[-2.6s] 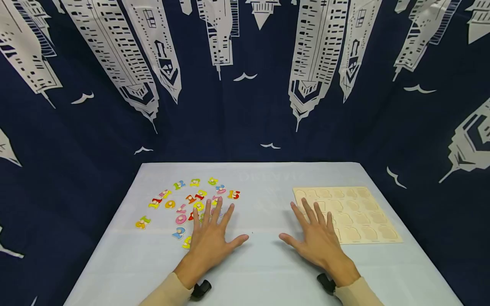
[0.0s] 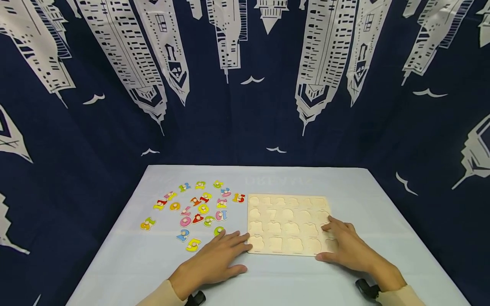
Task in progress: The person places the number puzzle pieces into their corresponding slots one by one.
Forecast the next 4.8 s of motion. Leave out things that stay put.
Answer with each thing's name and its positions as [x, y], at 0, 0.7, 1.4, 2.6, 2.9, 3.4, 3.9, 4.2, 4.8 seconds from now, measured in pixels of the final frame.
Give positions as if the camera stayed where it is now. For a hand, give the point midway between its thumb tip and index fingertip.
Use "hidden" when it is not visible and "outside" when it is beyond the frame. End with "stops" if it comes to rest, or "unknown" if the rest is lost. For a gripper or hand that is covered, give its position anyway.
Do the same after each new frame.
wooden number puzzle board: [291, 224] [269, 222] stops
pink number 0 piece: [185, 221] [185, 221] [185, 221] [220, 207] [235, 202] stops
left hand: [254, 258] [233, 255] [194, 221] [226, 207] [239, 202] [242, 201] [241, 199] [231, 201] [205, 218]
right hand: [323, 244] [305, 241] [305, 235] stops

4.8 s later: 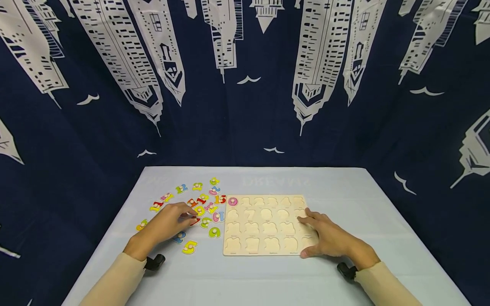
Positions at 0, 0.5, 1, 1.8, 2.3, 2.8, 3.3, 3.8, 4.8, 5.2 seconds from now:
orange number 1 piece: [191, 202] [191, 202] [191, 202] [191, 202] [191, 202] [194, 203] [229, 200] [246, 202] stops
left hand: [202, 219] [204, 218] [205, 207] [203, 203] [199, 204] [199, 202] [234, 198] [253, 200] stops

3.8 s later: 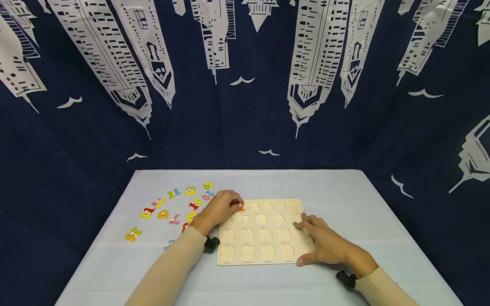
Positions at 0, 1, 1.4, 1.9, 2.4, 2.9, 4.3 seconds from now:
blue number 2 piece: [169, 245] [169, 245] [169, 245] [169, 245] [169, 245] [172, 245] [240, 209]
left hand: [247, 205] [246, 206] [244, 207] [210, 210] [192, 230] [179, 246] [245, 206]

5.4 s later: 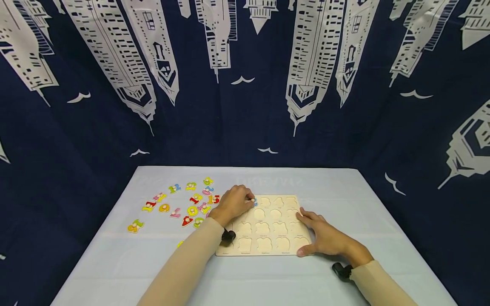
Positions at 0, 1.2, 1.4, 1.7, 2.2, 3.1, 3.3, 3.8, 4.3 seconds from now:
green number 3 piece: [198, 223] [198, 223] [198, 223] [199, 224] [199, 224] [224, 215] [238, 211] [266, 205] [267, 202]
left hand: [258, 201] [208, 219] [207, 222] [208, 224] [206, 226] [232, 212] [246, 208] [273, 202] [274, 201]

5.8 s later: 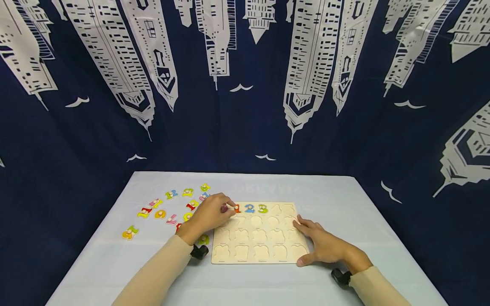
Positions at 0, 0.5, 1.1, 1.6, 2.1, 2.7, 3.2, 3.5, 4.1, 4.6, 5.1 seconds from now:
red number 4 piece: [178, 227] hidden hidden [185, 229] [184, 227] [196, 216] [233, 206] [255, 206] [277, 209] stops
left hand: [240, 210] [206, 218] [189, 228] [191, 229] [190, 228] [204, 216] [239, 207] [261, 206] [283, 208] stops

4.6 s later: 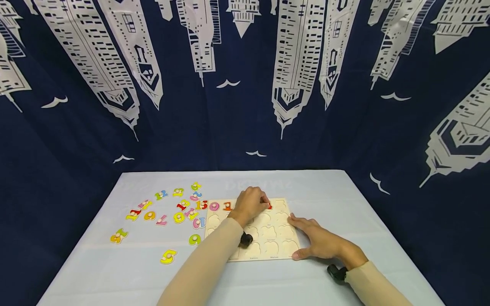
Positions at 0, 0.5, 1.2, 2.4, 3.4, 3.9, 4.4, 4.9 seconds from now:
yellow number 5 piece: [168, 256] [168, 256] [168, 256] [168, 256] [185, 241] [218, 231] [254, 217] [276, 207]
left hand: [273, 204] [274, 206] [253, 214] [178, 258] [194, 240] [226, 230] [262, 215] [283, 205]

